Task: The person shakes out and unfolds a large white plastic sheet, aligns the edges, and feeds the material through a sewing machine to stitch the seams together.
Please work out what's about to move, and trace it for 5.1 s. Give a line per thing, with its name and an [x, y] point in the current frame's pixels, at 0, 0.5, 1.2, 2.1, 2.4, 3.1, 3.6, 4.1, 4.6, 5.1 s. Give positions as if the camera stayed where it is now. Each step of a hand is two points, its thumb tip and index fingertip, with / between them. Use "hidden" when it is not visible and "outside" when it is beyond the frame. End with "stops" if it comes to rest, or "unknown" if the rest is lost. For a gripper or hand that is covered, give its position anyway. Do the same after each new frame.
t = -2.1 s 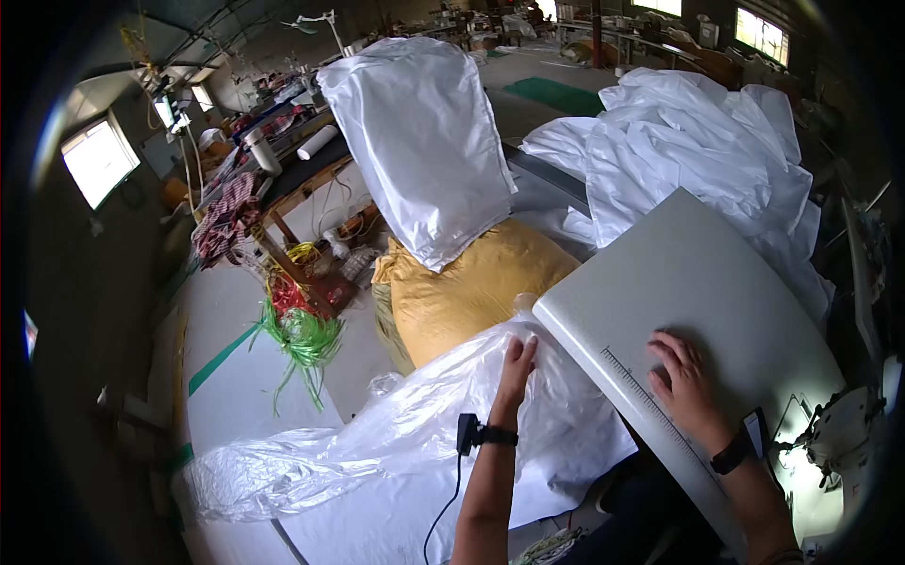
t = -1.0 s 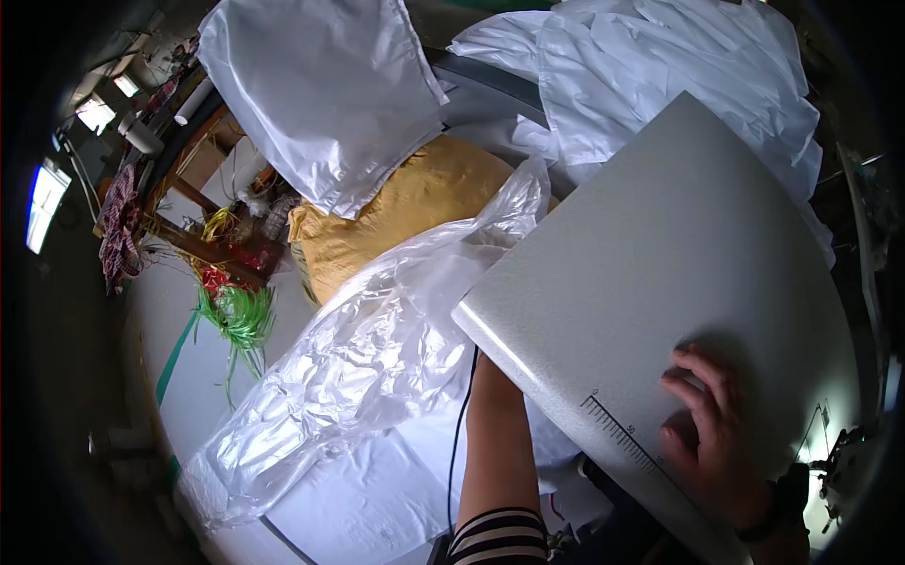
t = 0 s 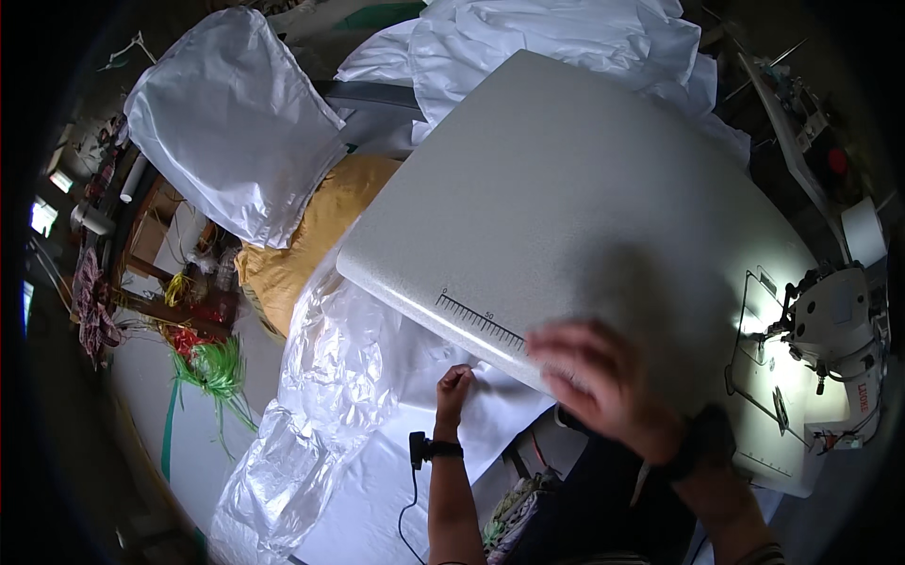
white woven sheet: [396, 473] [449, 444] [421, 441] [423, 434] [465, 470] [539, 507] [771, 354] [737, 446] [747, 387] [523, 441]
left hand: [470, 373]/[471, 369] [443, 383]/[441, 376] [472, 425]/[477, 427] [227, 345]/[206, 302] [334, 527]/[380, 513] unknown
right hand: [536, 376]/[531, 349] [530, 413]/[542, 384] [547, 408]/[562, 383] [597, 419]/[605, 407] [563, 436]/[575, 411] [700, 525]/[691, 529] [689, 535]/[681, 533] [727, 511]/[734, 501] [668, 430]/[689, 385] [546, 264]/[553, 217]

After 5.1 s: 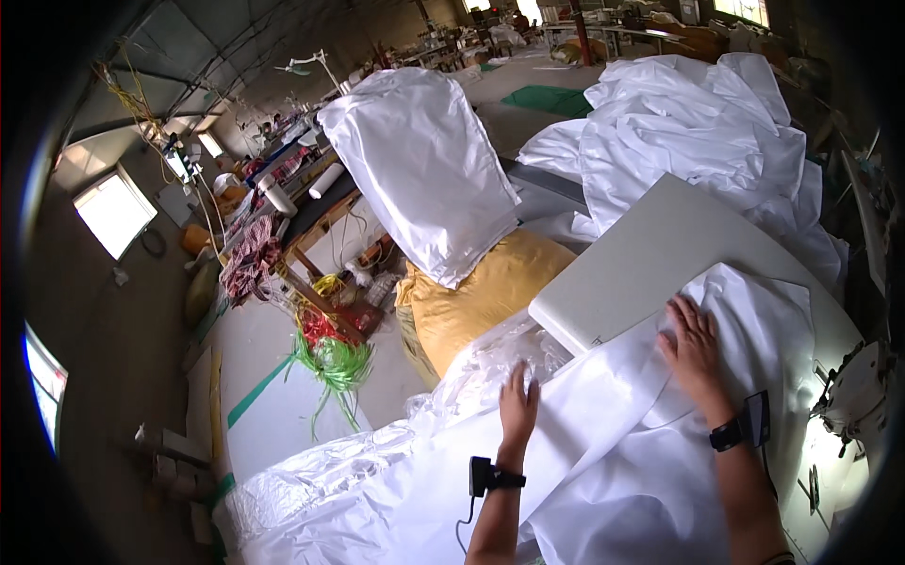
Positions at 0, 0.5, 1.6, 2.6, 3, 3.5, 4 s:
white woven sheet: [622, 438] [597, 434] [617, 432] [547, 544] stops
clear plastic sheet: [438, 410] [438, 410] [438, 410] [444, 440] [432, 448] [432, 446] [423, 436]
left hand: [534, 381]/[523, 363] [523, 417]/[500, 421] [542, 388]/[542, 388] [514, 455]/[508, 443] [400, 468]/[400, 473] [408, 477]/[406, 484] [304, 502]/[310, 494]
right hand: [662, 339]/[672, 307] [673, 342]/[672, 312] [668, 344]/[670, 315] [553, 428]/[556, 421] [567, 395]/[568, 391] [498, 430]/[507, 426] [607, 343]/[601, 338]

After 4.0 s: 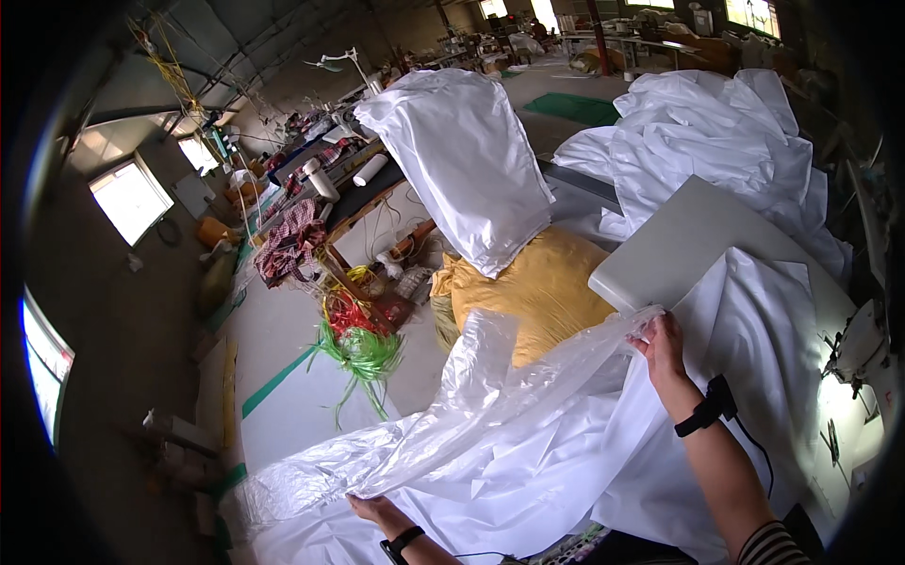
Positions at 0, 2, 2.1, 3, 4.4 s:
clear plastic sheet: [488, 403] [520, 374] [515, 375] [516, 402] [518, 418]
left hand: [342, 484]/[347, 476] [618, 327]/[631, 324] [631, 345]/[632, 332] [525, 411]/[540, 384] [302, 380]/[311, 381]
right hand: [654, 312]/[648, 309] [637, 295]/[637, 271] [641, 299]/[639, 278] [631, 308]/[630, 317] [691, 342]/[678, 348]

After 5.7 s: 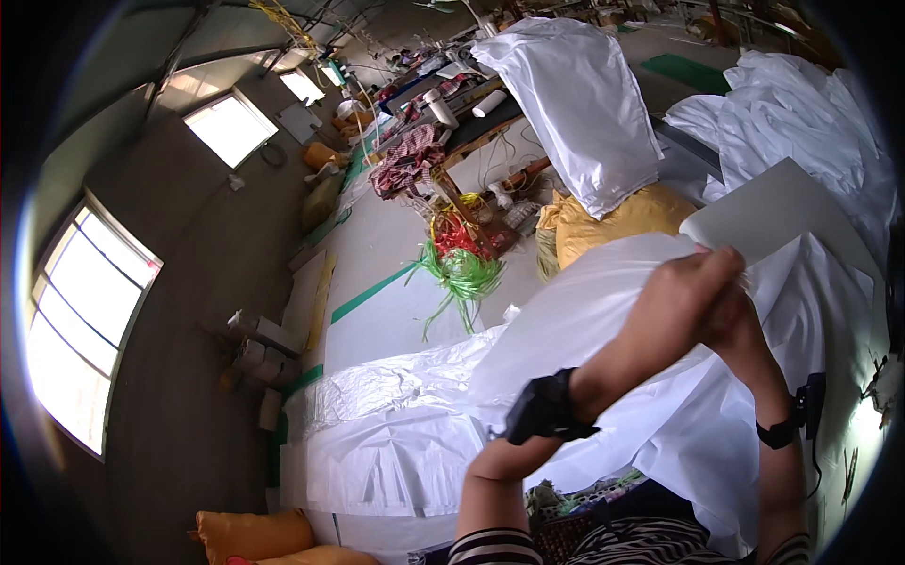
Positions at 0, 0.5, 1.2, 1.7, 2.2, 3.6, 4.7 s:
clear plastic sheet: [566, 332] [589, 322] [580, 306] [579, 269] [596, 265] [598, 210] [530, 253]
left hand: [728, 290]/[727, 267] [631, 393]/[619, 367] [528, 344]/[526, 337] [472, 325]/[473, 312] [569, 366]/[566, 346] [605, 375]/[603, 354] [295, 184]/[300, 174]
right hand: [704, 331]/[715, 273] [734, 189]/[717, 183] [754, 116]/[734, 107] [762, 114]/[746, 108] [742, 75]/[719, 69] outside [719, 186]/[717, 152]

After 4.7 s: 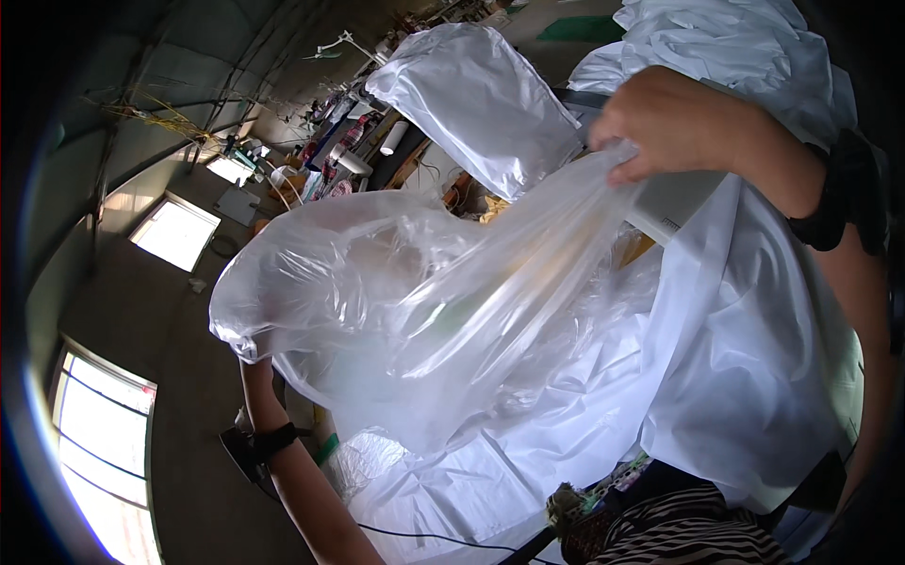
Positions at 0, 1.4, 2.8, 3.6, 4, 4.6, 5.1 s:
clear plastic sheet: [431, 311] [263, 383] [252, 298] [360, 297] [416, 320] [508, 332] [558, 348]
left hand: [225, 306]/[227, 294] [134, 385]/[133, 363] [91, 166]/[93, 148] outside [641, 97]/[635, 83] [587, 272]/[593, 228] [274, 198]/[286, 195]
right hand: [607, 164]/[595, 123] [542, 290]/[544, 283] [608, 344]/[606, 340] [629, 318]/[626, 315] [666, 219]/[658, 184] [586, 301]/[580, 277] [816, 397]/[825, 370]

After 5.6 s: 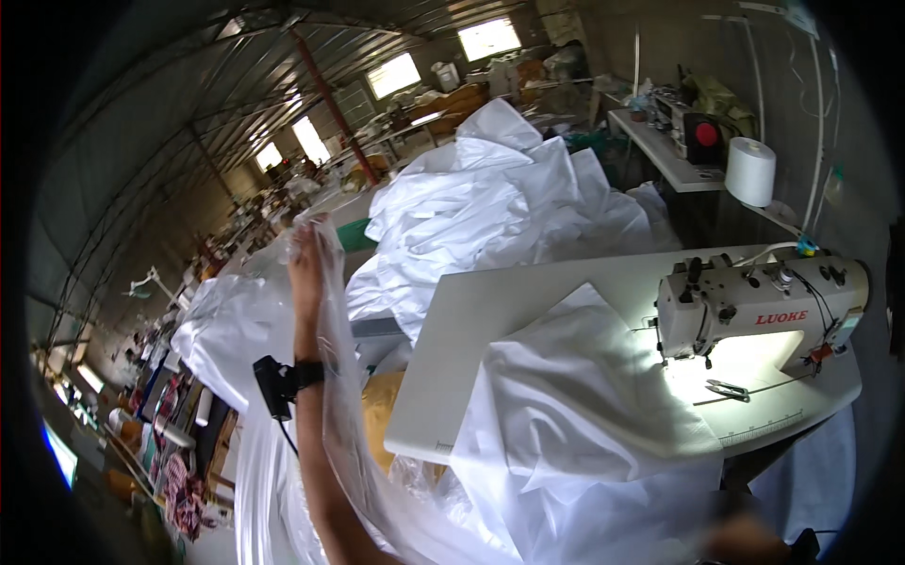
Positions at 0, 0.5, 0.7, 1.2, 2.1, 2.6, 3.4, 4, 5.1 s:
white woven sheet: [573, 431] [573, 431] [573, 431] [573, 431] [573, 431] [573, 431] [563, 445] [569, 492] [584, 518]
clear plastic sheet: [353, 473] [500, 433] [518, 397] [561, 394] [599, 432] [605, 447] [586, 434] [610, 480] [629, 505]
left hand: [309, 231]/[319, 222] [529, 292]/[524, 274] [549, 251]/[540, 224] [588, 222]/[574, 189] [539, 277]/[534, 253] [548, 317]/[555, 292] [505, 338]/[503, 334] [619, 444]/[621, 407] [669, 406]/[664, 402]
right hand: [708, 553]/[713, 547] [637, 507]/[651, 449] [544, 469]/[544, 436] [615, 497]/[616, 444] [698, 487]/[691, 488] [671, 547]/[674, 533] [687, 523]/[690, 513] [675, 550]/[675, 532] [673, 508]/[663, 506]

